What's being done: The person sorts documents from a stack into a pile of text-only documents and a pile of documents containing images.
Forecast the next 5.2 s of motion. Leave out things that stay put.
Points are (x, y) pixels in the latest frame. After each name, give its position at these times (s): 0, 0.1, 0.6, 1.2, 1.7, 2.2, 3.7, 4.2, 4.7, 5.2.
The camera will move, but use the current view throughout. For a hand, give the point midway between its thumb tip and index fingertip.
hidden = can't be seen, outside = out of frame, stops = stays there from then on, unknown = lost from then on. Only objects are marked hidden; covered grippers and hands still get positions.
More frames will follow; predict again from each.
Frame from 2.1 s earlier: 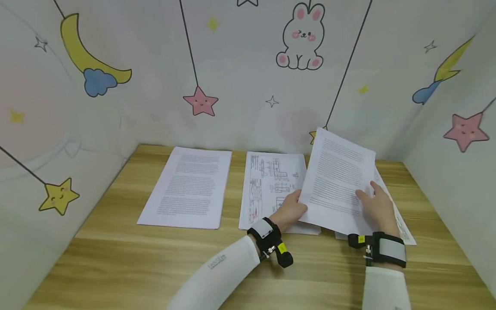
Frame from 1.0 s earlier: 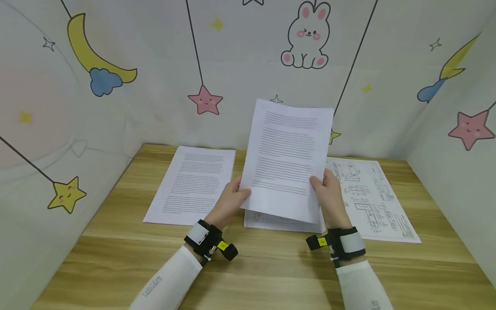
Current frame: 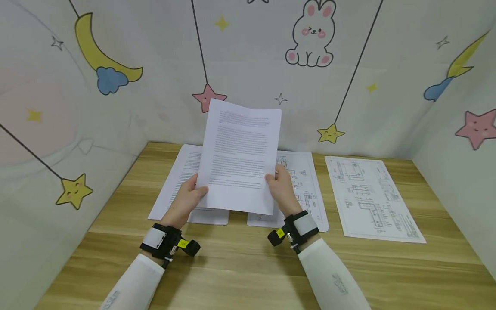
printed text sheet: (240, 157) (233, 158) (212, 165) (203, 176) (201, 181) stops
left hand: (204, 179) (198, 179) (176, 185) (164, 191) (162, 192) (162, 196) (220, 171) (245, 168) (280, 174) (311, 185)
right hand: (263, 169) (256, 169) (236, 178) (229, 182) (225, 185) (221, 188) (293, 169) (329, 168) (363, 173) (387, 186)

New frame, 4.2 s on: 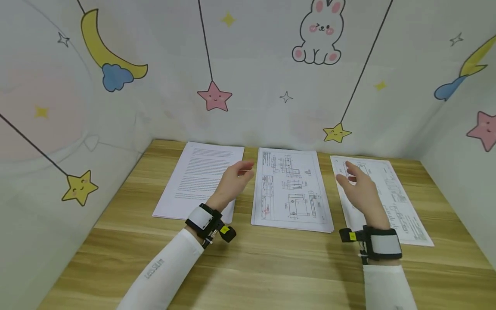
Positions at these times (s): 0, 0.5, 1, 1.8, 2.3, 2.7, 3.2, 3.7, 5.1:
technical drawing sheet: (381, 195) (381, 195) (381, 195) (373, 195) (372, 195) (369, 194) (369, 194) (366, 190) (354, 182)
left hand: (249, 167) (285, 173) (316, 185) (333, 196) (336, 199) (334, 199) (330, 197) (334, 198) (347, 196)
right hand: (335, 168) (369, 173) (395, 187) (396, 200) (394, 200) (391, 199) (397, 197) (399, 195) (362, 188)

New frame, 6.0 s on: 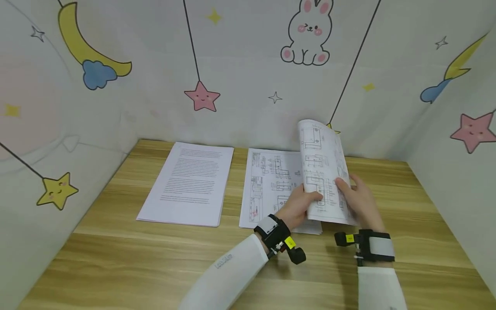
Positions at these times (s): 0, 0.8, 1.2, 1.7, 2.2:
technical drawing sheet: (324, 172) (286, 167) (284, 171) (282, 181) (280, 187)
left hand: (317, 187) (265, 179) (256, 181) (249, 192) (248, 195)
right hand: (337, 175) (300, 177) (305, 179) (304, 185) (303, 189)

